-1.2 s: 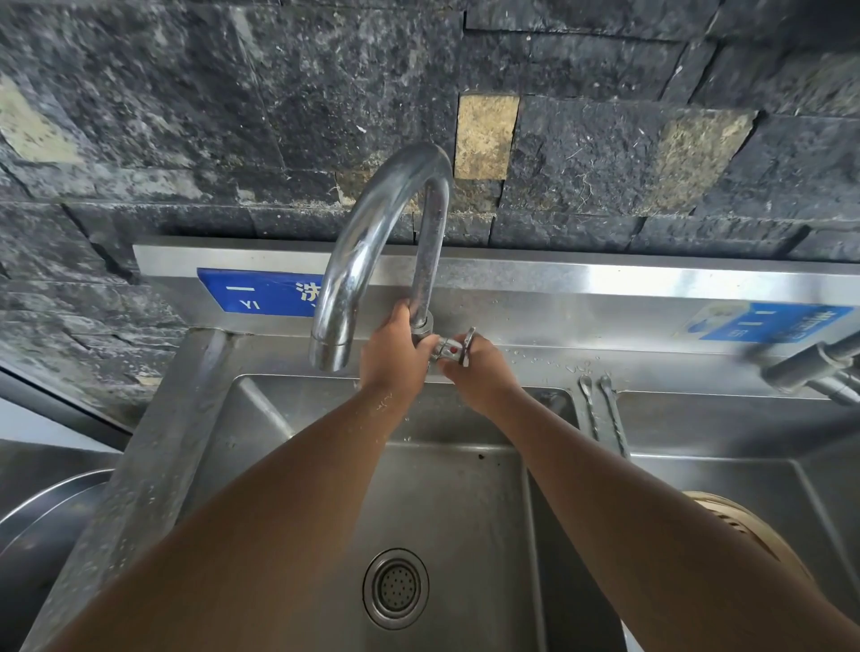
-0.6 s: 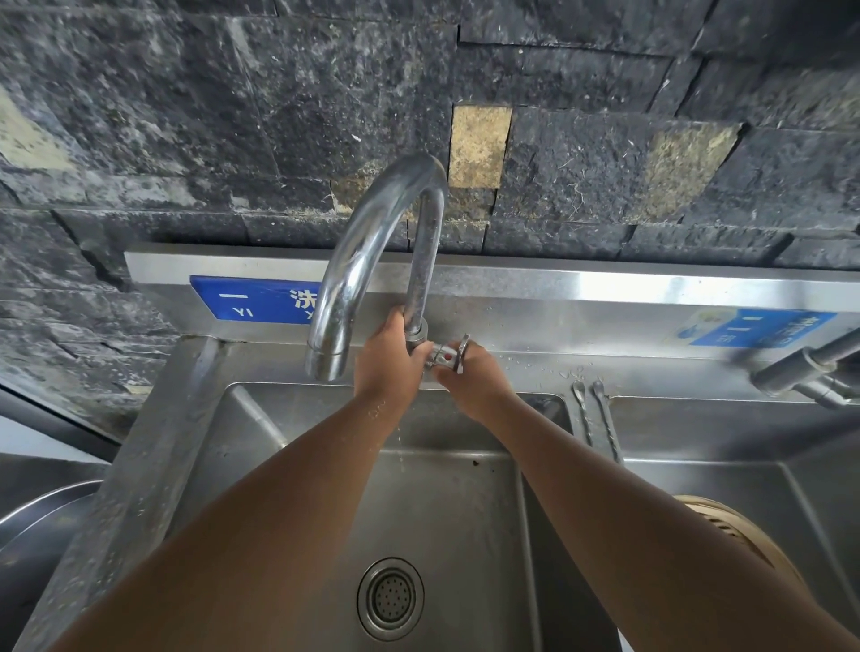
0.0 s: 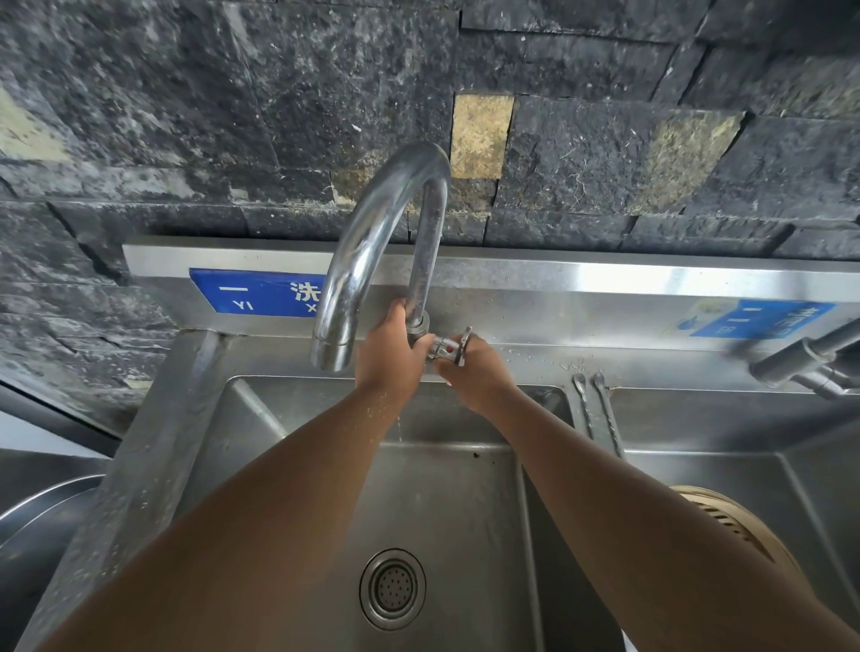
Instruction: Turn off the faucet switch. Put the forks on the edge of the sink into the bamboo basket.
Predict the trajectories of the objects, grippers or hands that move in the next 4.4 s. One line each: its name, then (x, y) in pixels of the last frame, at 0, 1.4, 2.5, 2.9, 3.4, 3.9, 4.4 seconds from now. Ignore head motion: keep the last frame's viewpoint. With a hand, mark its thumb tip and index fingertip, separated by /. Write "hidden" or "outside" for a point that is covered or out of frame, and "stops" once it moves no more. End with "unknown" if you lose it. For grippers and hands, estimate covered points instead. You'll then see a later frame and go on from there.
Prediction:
long twisted metal fork: (610, 418) (610, 418) (628, 440) (674, 522) (724, 586) stops
left hand: (431, 333)/(413, 314) (679, 534)/(581, 453) (652, 551)/(596, 496) (646, 545)/(595, 491) stops
right hand: (436, 360)/(444, 355) (650, 481)/(662, 494) (650, 451)/(655, 471) (687, 531)/(690, 549) (741, 608)/(733, 610) (743, 614)/(735, 611) (740, 601)/(731, 605)

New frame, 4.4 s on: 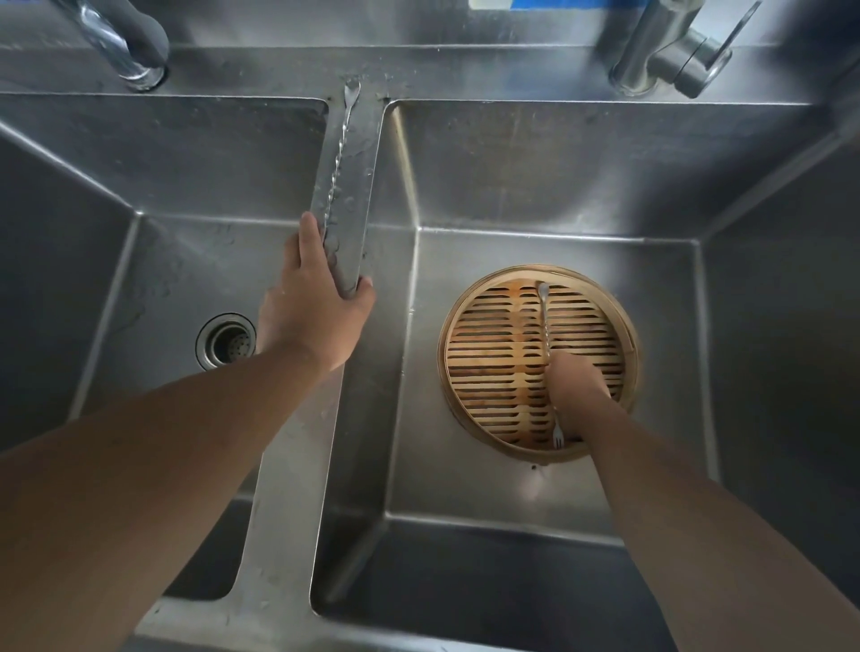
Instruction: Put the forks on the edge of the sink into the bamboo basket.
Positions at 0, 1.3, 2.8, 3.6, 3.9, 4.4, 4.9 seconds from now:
long twisted metal fork: (336, 168) (336, 168) (434, 169) (515, 356) (509, 362) stops
right hand: (558, 373)/(550, 378) (505, 313)/(516, 322) (443, 152)/(453, 168) (517, 343)/(515, 332) (511, 346)/(510, 344) (507, 347)/(506, 349) (505, 352)/(502, 351)

